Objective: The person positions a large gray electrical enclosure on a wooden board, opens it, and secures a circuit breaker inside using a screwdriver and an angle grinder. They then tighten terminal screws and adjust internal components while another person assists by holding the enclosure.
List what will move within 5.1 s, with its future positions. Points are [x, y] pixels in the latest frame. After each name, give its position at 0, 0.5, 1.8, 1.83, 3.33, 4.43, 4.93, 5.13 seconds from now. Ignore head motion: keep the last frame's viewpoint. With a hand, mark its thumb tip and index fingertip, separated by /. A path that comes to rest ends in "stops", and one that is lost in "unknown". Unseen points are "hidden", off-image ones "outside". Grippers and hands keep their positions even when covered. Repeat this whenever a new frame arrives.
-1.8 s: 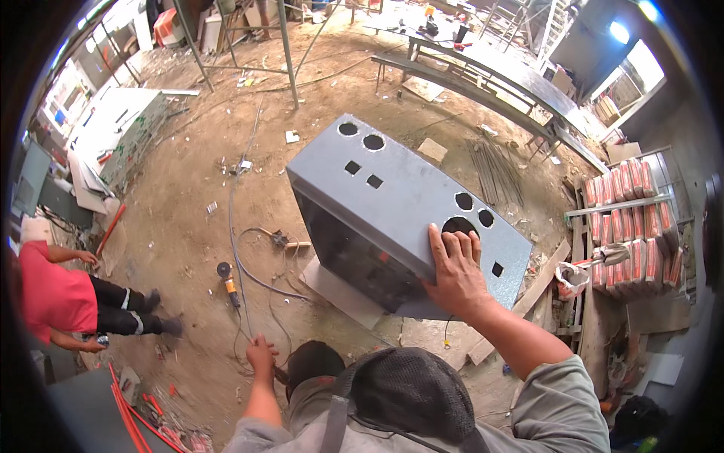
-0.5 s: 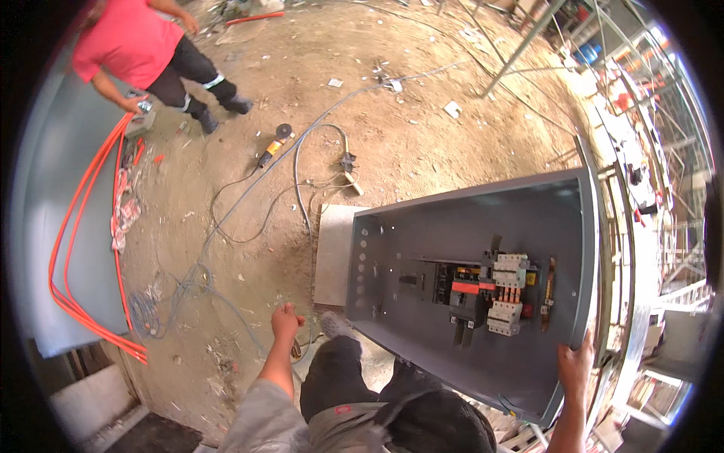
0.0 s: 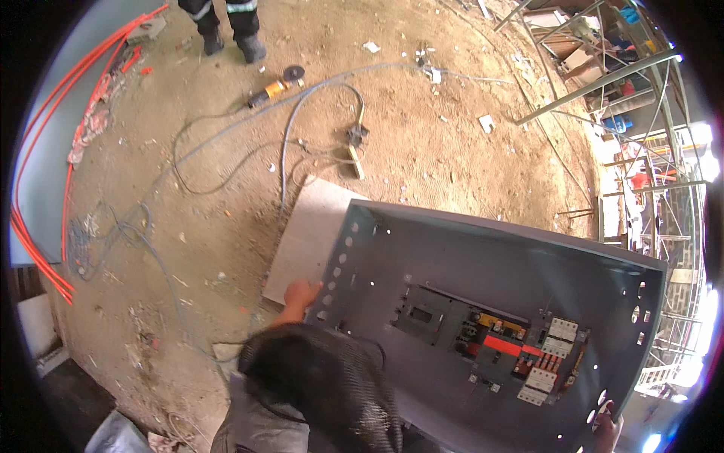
gray electrical enclosure: [481, 323] [487, 320] [281, 365] [274, 364] [283, 414] hidden hidden hidden
yellow and black handled screwdriver: [290, 292] [328, 272] outside outside hidden hidden hidden hidden
left hand: [321, 286]/[308, 282] [327, 287]/[320, 280] outside unknown
right hand: [604, 414]/[604, 409] [592, 394]/[590, 393] [434, 286]/[431, 290] [426, 285]/[423, 289] [487, 353]/[488, 357] [537, 377]/[531, 370] [569, 298]/[565, 294] [576, 257]/[570, 256]

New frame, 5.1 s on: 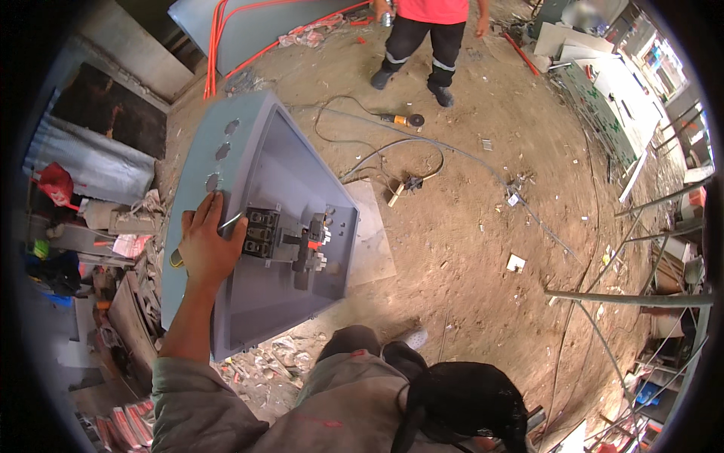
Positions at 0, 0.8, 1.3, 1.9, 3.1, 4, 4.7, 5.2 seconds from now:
gray electrical enclosure: [260, 226] [249, 170] [252, 171] [269, 237] stops
yellow and black handled screwdriver: [206, 238] [217, 233] [253, 265] hidden [353, 280] [352, 324] [352, 327] [343, 294]
left hand: [239, 220]/[218, 195] [249, 213]/[229, 191] [268, 247]/[243, 239] [461, 331]/[455, 340] [359, 276]/[356, 283] [359, 314]/[362, 318] [357, 316]/[360, 320] [348, 287]/[350, 291]
right hand: [442, 355]/[444, 355] [481, 276]/[483, 275] [485, 221]/[486, 216] [489, 230]/[489, 228] [343, 207]/[337, 199] [327, 193]/[326, 187] [327, 190]/[327, 189] [335, 190]/[326, 183]

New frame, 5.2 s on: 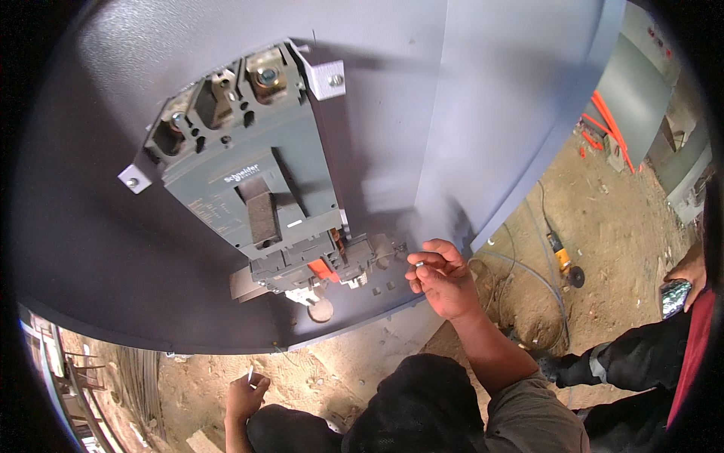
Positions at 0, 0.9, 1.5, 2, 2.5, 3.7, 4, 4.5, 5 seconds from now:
gray electrical enclosure: [305, 181] [305, 181] [305, 181] [305, 181] [305, 181] [305, 181] [305, 181] [287, 205] [271, 202]
yellow and black handled screwdriver: [250, 377] [341, 374] [340, 373] [336, 369] [333, 367] [334, 371] [304, 350] [91, 337] [80, 300]
small silver screw: [420, 264] [529, 150] [433, 163] [392, 165] [399, 155] [399, 154] [406, 146] [406, 235] [409, 254]
left hand: [266, 382]/[264, 384] [352, 385]/[341, 379] [349, 388]/[333, 383] [341, 384]/[330, 378] [343, 381]/[332, 376] [343, 385]/[324, 385] [313, 360]/[307, 356] [100, 305]/[78, 296] [91, 274]/[76, 265]
right hand: [423, 270]/[425, 244] [544, 168]/[525, 144] [446, 176]/[430, 148] [398, 175]/[395, 150] [417, 167]/[403, 152] [410, 165]/[402, 141] [421, 154]/[404, 142] [410, 234]/[404, 231] [412, 257]/[407, 251]

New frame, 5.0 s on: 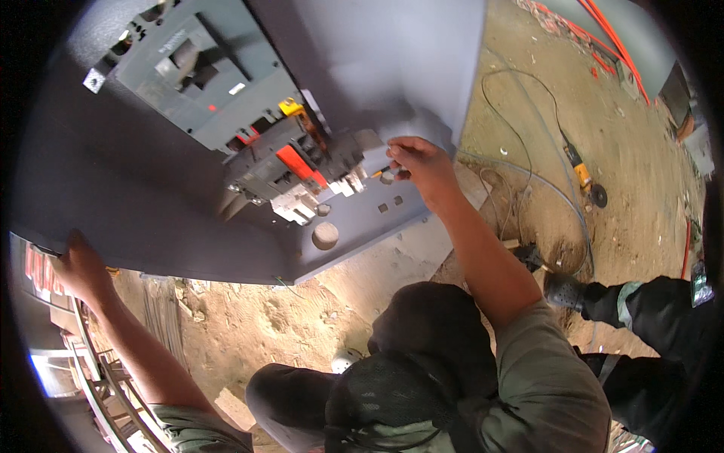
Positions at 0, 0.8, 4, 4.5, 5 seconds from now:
gray electrical enclosure: [255, 136] [251, 159] hidden hidden [304, 165]
yellow and black handled screwdriver: [66, 258] [66, 243] hidden hidden [110, 189]
small silver screw: [391, 147] [371, 161] [360, 172] [366, 171] [366, 167]
left hand: [72, 228]/[62, 228] [63, 209]/[60, 211] unknown
right hand: [394, 148]/[390, 146] [373, 164]/[369, 161] [359, 171]/[361, 168] [365, 174]/[367, 167] [368, 171]/[369, 162]

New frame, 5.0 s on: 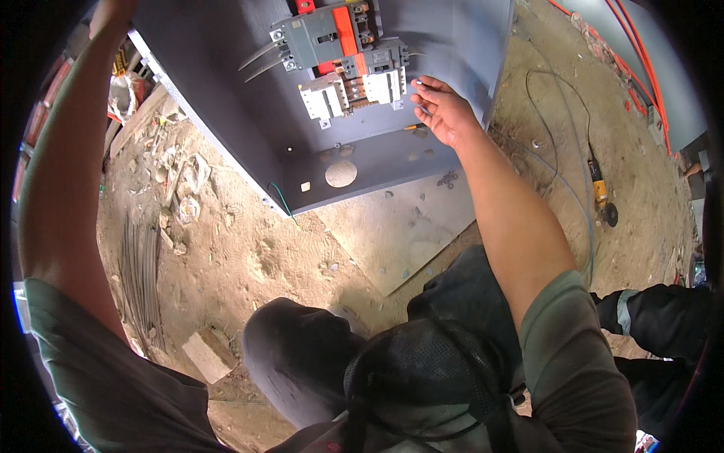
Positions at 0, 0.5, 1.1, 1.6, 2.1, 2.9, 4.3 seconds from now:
gray electrical enclosure: [334, 85] [325, 54] [332, 61] [330, 68] [336, 62] [323, 48] [265, 41]
yellow and black handled screwdriver: [120, 57] hidden hidden hidden hidden hidden [78, 68]
small silver screw: [417, 83] [411, 50] [506, 39] [495, 36] [492, 37] [440, 59] [410, 60]
right hand: [419, 85]/[420, 80] [423, 55]/[419, 46] [511, 47]/[512, 36] [500, 44]/[496, 31] [498, 38]/[489, 37] [446, 62]/[443, 59] [404, 57]/[403, 58]

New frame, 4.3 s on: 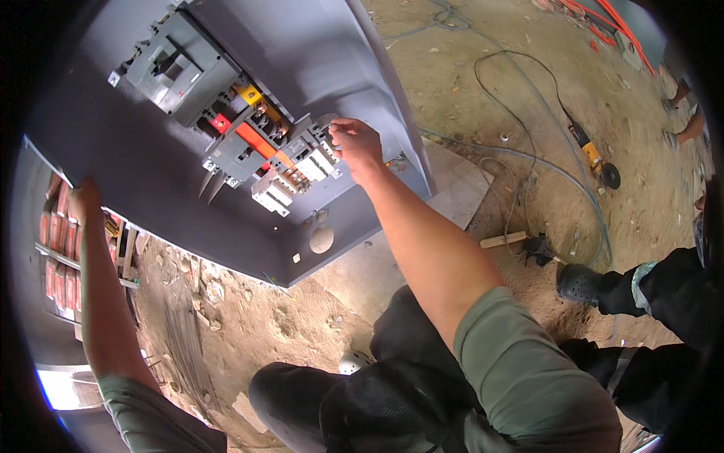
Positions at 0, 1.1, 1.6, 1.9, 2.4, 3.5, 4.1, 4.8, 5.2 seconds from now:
gray electrical enclosure: [232, 136] [241, 132] [241, 136] [248, 141] [239, 149] [252, 157] [274, 164] [267, 156] [248, 151]
yellow and black handled screwdriver: [88, 202] [97, 207] [96, 205] [107, 204] [90, 207] [93, 200] [102, 193] hidden hidden
small silver screw: [333, 127] [332, 137] [359, 134] [361, 134] [365, 139] [342, 132] [357, 145] [342, 167] [346, 179]
left hand: [84, 179]/[80, 186] [90, 179]/[89, 175] [91, 172]/[91, 167] [94, 172]/[95, 170] [85, 170]/[86, 175] [89, 169]/[88, 170] [95, 167]/[93, 160] [98, 156]/[92, 157] [106, 155]/[99, 157]
right hand: [326, 128]/[327, 127] [334, 148]/[334, 134] [354, 137]/[359, 127] [359, 132]/[356, 136] [364, 139]/[364, 140] [344, 134]/[341, 133] [357, 143]/[356, 143] [344, 167]/[344, 162] [347, 180]/[348, 176]

